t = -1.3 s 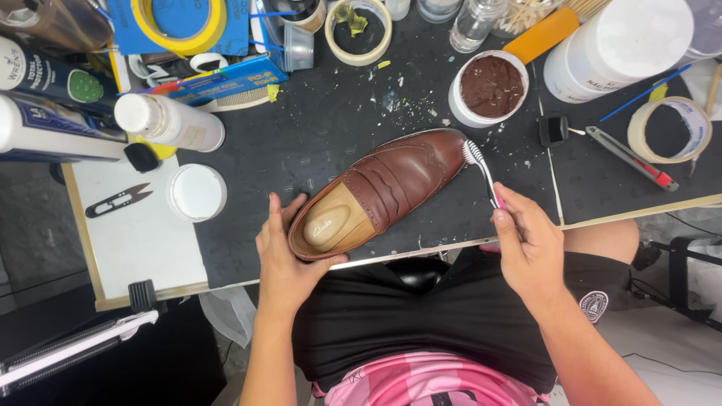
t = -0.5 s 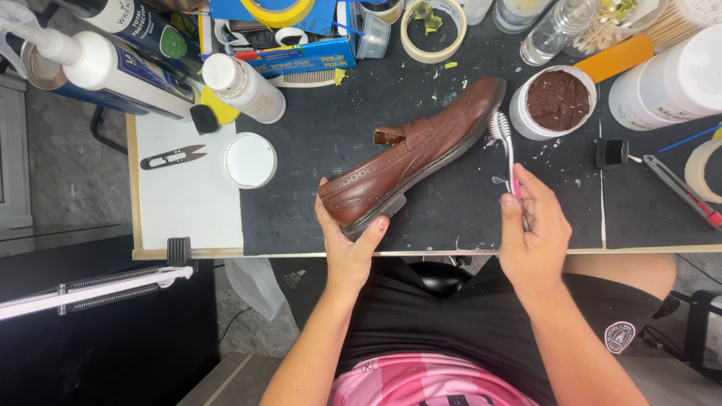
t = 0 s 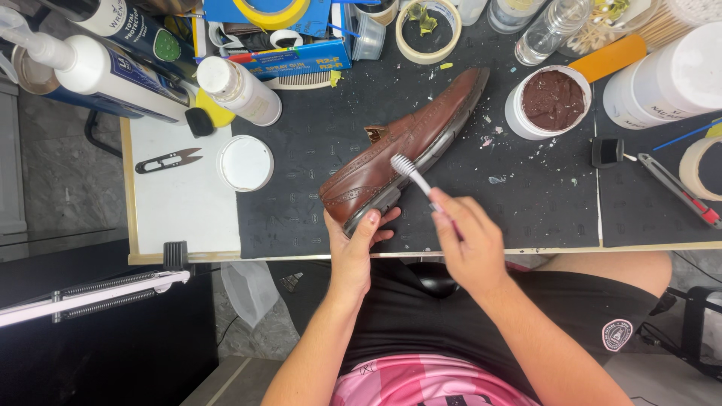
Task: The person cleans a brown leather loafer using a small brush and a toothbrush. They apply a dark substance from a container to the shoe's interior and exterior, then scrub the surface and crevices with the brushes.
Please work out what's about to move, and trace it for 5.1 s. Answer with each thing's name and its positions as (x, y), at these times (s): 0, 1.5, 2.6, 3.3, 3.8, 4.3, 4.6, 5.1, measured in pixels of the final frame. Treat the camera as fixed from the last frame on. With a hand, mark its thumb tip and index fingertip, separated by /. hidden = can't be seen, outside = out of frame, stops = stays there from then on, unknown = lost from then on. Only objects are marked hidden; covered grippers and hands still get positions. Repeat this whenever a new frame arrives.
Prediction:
brown leather loafer: (404, 147) (411, 167) (415, 170) (366, 159) (390, 153) (408, 152) stops
pink and white toothbrush: (424, 186) (409, 187) (528, 166) (551, 188) (526, 201) (549, 189) stops
small black applicator brush: (607, 151) (607, 151) (607, 151) (607, 151) (607, 151) (599, 134) (559, 100) (571, 100)
left hand: (373, 209)/(349, 187) (381, 227)/(353, 201) (369, 222)/(353, 198) (383, 227)/(278, 203) (437, 266)/(374, 224) (362, 218)/(357, 182) (373, 230)/(395, 203) (412, 243)/(425, 216)
right hand: (437, 213)/(436, 189) (409, 200)/(405, 188) (480, 183)/(477, 173) (560, 208)/(570, 201) (551, 204)/(555, 195) (590, 143)/(603, 138) (555, 111)/(561, 97) (571, 111)/(576, 97)

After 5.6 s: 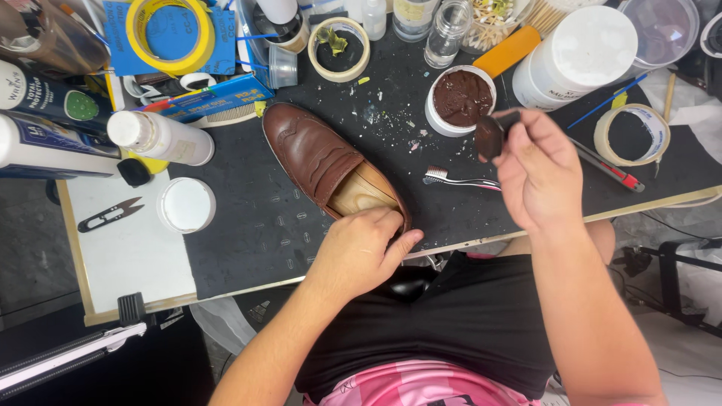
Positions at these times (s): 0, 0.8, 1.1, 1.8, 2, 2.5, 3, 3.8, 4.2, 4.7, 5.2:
brown leather loafer: (334, 170) (350, 162) (350, 163) (317, 209) (318, 204) (317, 201) (319, 199) (321, 202) (319, 203) (324, 206) (328, 205)
small black applicator brush: (494, 133) (450, 203) (442, 207) (420, 179) (419, 166) (417, 161) (416, 146) (424, 174) (429, 178) (420, 191) (404, 170)
left hand: (419, 234)/(393, 236) (365, 208)/(398, 187) (388, 237)/(412, 184) (369, 191)/(389, 166) (362, 185)/(390, 164) (359, 186)/(392, 165) (353, 184)/(391, 164) (344, 171)/(394, 165) (356, 191)/(399, 182) (353, 195)/(403, 213) (363, 197)/(404, 204)
right hand: (519, 126)/(505, 118) (440, 203)/(453, 190) (434, 210)/(444, 196) (416, 185)/(421, 175) (417, 173)/(421, 165) (413, 165)/(417, 160) (414, 152)/(418, 140) (421, 181)/(420, 172) (417, 176)/(418, 168) (422, 196)/(417, 184) (411, 178)/(404, 167)

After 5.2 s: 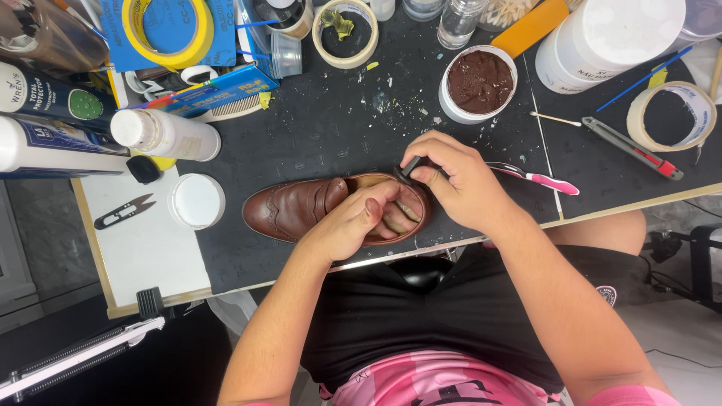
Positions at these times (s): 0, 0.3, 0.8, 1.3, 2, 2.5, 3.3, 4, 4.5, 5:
brown leather loafer: (333, 208) (327, 211) (325, 210) (329, 211) (329, 212) (318, 246) (328, 261) (337, 214) (340, 188) (339, 187)
small black applicator brush: (410, 169) (434, 213) (389, 185) (415, 199) (448, 217) (393, 200) (394, 233) (469, 203) (439, 174) (426, 180)
left hand: (365, 202)/(412, 203) (352, 203)/(409, 213) (354, 199)/(412, 203) (354, 190)/(419, 206) (379, 224)/(415, 214) (421, 328)/(407, 240) (416, 322)/(413, 259) (361, 185)/(389, 171) (395, 124)/(406, 146) (388, 109)/(410, 145)
right hand: (418, 176)/(410, 165) (444, 213)/(434, 203) (412, 190)/(393, 180) (419, 196)/(396, 180) (446, 221)/(441, 211) (399, 209)/(392, 195) (399, 243)/(394, 225) (467, 212)/(471, 195) (431, 181)/(434, 161) (423, 194)/(429, 179)

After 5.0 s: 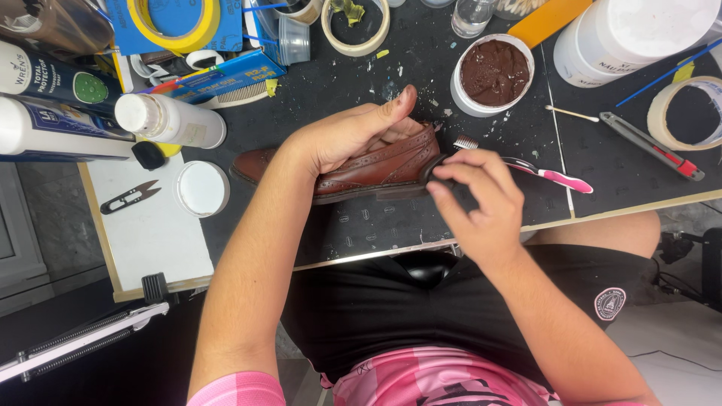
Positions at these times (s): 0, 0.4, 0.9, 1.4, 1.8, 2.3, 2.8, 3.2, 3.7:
brown leather loafer: (347, 174) (350, 176) (333, 187) (338, 186) (336, 184) (350, 194) (311, 175) (297, 168) (313, 194)
pink and white toothbrush: (528, 167) (528, 167) (528, 167) (520, 173) (554, 178) (584, 99) (552, 95) (499, 169) (417, 249)
small black applicator brush: (437, 171) (476, 163) (538, 127) (538, 127) (538, 127) (538, 127) (538, 127) (538, 127) hidden
left hand: (404, 95)/(423, 136) (416, 117)/(430, 137) (424, 202)/(405, 171) (428, 187)/(409, 165) (319, 91)/(380, 144) (420, 265)/(394, 188) (362, 224)/(345, 151) (355, 227)/(346, 152) (350, 254)/(343, 157)
right hand: (433, 186)/(440, 171) (472, 175)/(483, 161) (529, 163)/(560, 149) (525, 178)/(534, 168) (542, 180)/(557, 172) (565, 117)/(578, 105) (557, 106)/(567, 99) (513, 171)/(512, 156) (460, 197)/(470, 174)

